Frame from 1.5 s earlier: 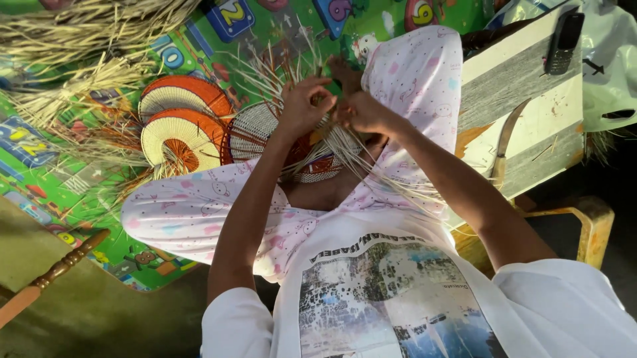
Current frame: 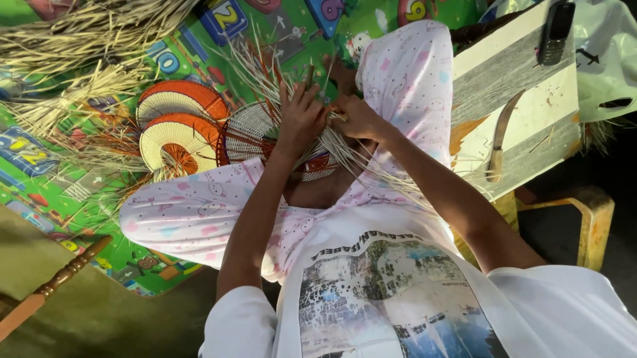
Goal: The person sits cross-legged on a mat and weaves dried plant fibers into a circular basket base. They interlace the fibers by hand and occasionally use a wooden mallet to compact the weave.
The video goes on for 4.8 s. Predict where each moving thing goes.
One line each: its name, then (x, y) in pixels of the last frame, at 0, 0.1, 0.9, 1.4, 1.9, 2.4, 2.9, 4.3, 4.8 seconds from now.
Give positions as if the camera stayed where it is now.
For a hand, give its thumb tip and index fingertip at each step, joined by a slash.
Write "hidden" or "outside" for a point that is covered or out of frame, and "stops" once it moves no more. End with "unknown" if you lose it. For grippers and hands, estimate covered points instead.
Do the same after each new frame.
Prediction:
partly woven round basket base: (282, 141) (280, 142) (280, 141) (277, 143) (278, 146) (277, 147) (275, 147) (278, 150) (283, 158)
bunch of pale weaving fibers: (330, 134) (331, 135) (332, 135) (336, 132) (322, 121) (322, 118) stops
left hand: (329, 107)/(319, 111) (328, 113)/(320, 116) (323, 89)/(331, 77) (328, 110)/(326, 114) (303, 181)/(304, 184) (301, 175)/(297, 180) (300, 177)/(297, 180) (297, 181)/(297, 180) (295, 191)/(292, 187)
right hand: (330, 120)/(326, 114) (330, 123)/(327, 112) (333, 113)/(330, 114) (333, 114)/(328, 113) (326, 119)/(326, 115) (321, 112)/(313, 103) (302, 96)/(302, 101) (322, 123)/(343, 121) (311, 187)/(298, 183)

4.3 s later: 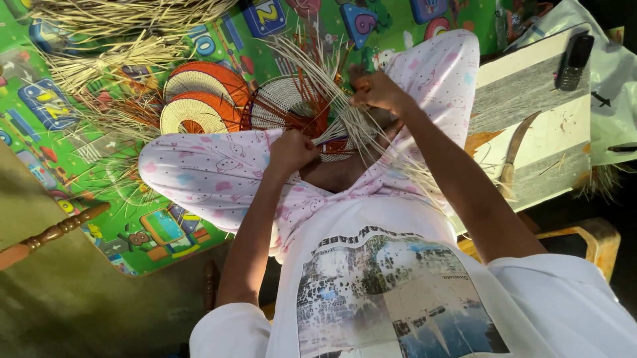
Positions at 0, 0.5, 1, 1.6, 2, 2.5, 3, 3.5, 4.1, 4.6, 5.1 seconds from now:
left hand: (314, 152)/(314, 152) (312, 157)/(308, 157) (140, 144)/(119, 156) (252, 239)/(248, 246) (334, 111)/(333, 115) (329, 115)/(329, 125) (335, 111)/(331, 127) (339, 111)/(332, 115) (334, 112)/(331, 107) (339, 111)/(329, 119) (338, 107)/(335, 104)
right hand: (348, 99)/(368, 99) (327, 156)/(316, 150) (329, 155)/(312, 143) (326, 136)/(330, 134) (350, 122)/(359, 123) (321, 97)/(316, 108) (342, 106)/(334, 103) (332, 110)/(348, 117) (339, 103)/(351, 109) (339, 93)/(361, 95) (342, 104)/(356, 103)

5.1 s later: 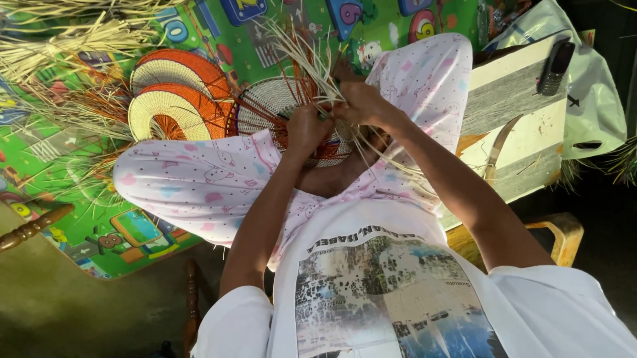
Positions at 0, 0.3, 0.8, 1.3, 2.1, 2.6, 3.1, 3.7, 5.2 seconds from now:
left hand: (330, 114)/(327, 110) (327, 116)/(322, 126) (329, 113)/(320, 125) (332, 115)/(319, 128) (325, 113)/(318, 125) (323, 115)/(316, 125) (333, 108)/(331, 116) (333, 110)/(323, 125) (330, 110)/(323, 127)
right hand: (333, 111)/(347, 108) (333, 120)/(337, 112) (333, 116)/(328, 109) (337, 110)/(346, 121) (344, 127)/(344, 114) (352, 118)/(353, 111) (331, 96)/(331, 91) (326, 100)/(330, 98) (335, 89)/(332, 84)

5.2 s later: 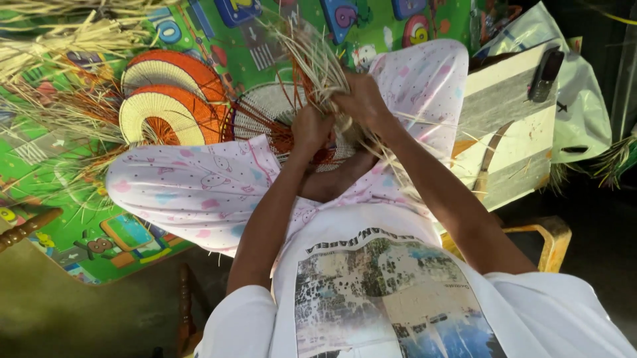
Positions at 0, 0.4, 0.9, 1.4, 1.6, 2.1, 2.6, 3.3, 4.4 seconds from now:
bunch of pale weaving fibers: (330, 97) (337, 104) (335, 102) (341, 109) (342, 110) (337, 102) (335, 101) (334, 102) (335, 107)
left hand: (327, 115)/(321, 132) (328, 114)/(318, 128) (333, 110)/(325, 133) (332, 117)/(326, 131) (333, 118)/(326, 132) (328, 111)/(327, 126) (329, 113)/(320, 126) (330, 113)/(332, 123) (324, 112)/(317, 125)
right hand: (333, 95)/(330, 91) (342, 115)/(348, 108) (330, 109)/(343, 63) (344, 125)/(338, 124) (345, 126)/(339, 111) (346, 109)/(352, 114) (342, 105)/(336, 105) (341, 100)/(344, 100) (327, 123)/(344, 130)

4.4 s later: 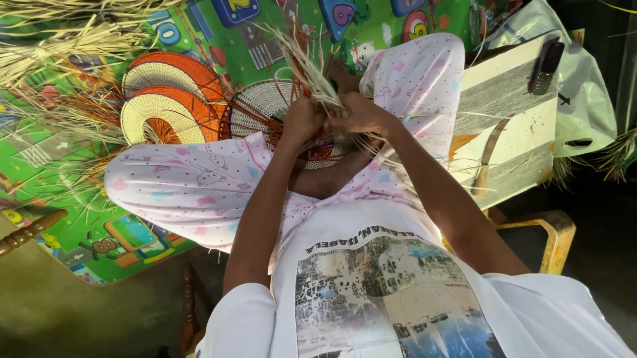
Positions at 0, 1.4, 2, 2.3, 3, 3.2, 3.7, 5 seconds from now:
bunch of pale weaving fibers: (330, 103) (337, 104) (332, 93) (332, 99) (334, 91) (331, 90) (338, 95) (354, 120)
left hand: (320, 109)/(313, 123) (326, 112)/(324, 116) (331, 107)/(331, 123) (331, 110)/(323, 117) (331, 108)/(324, 112) (334, 107)/(325, 117) (332, 110)/(323, 122) outside/(123, 1)
right hand: (322, 119)/(339, 126) (347, 118)/(357, 123) (336, 103)/(335, 93) (342, 119)/(356, 124) (337, 104)/(346, 104) (335, 114)/(343, 114) (339, 111)/(353, 109) (466, 243)/(455, 246)

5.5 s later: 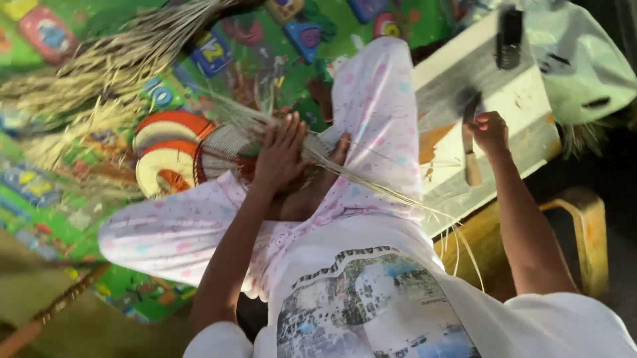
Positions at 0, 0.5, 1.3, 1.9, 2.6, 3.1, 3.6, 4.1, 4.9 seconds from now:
partly woven round basket base: (257, 161) (265, 154) stops
bunch of pale weaving fibers: (317, 154) (299, 149) stops
curved knife with wooden handle: (469, 139) (459, 127) (328, 110) (319, 123) (336, 112) (328, 116) (321, 123) (319, 125) (325, 118)
left hand: (319, 160)/(306, 120) (295, 152)/(281, 125) (277, 128)/(268, 134) stops
right hand: (465, 122)/(478, 117) (452, 99)/(458, 93) (309, 127)/(289, 124) (296, 136)/(278, 130) (317, 130)/(295, 119) (307, 129)/(300, 125) (305, 128)/(303, 130) (297, 135)/(290, 132) (307, 130)/(302, 126)

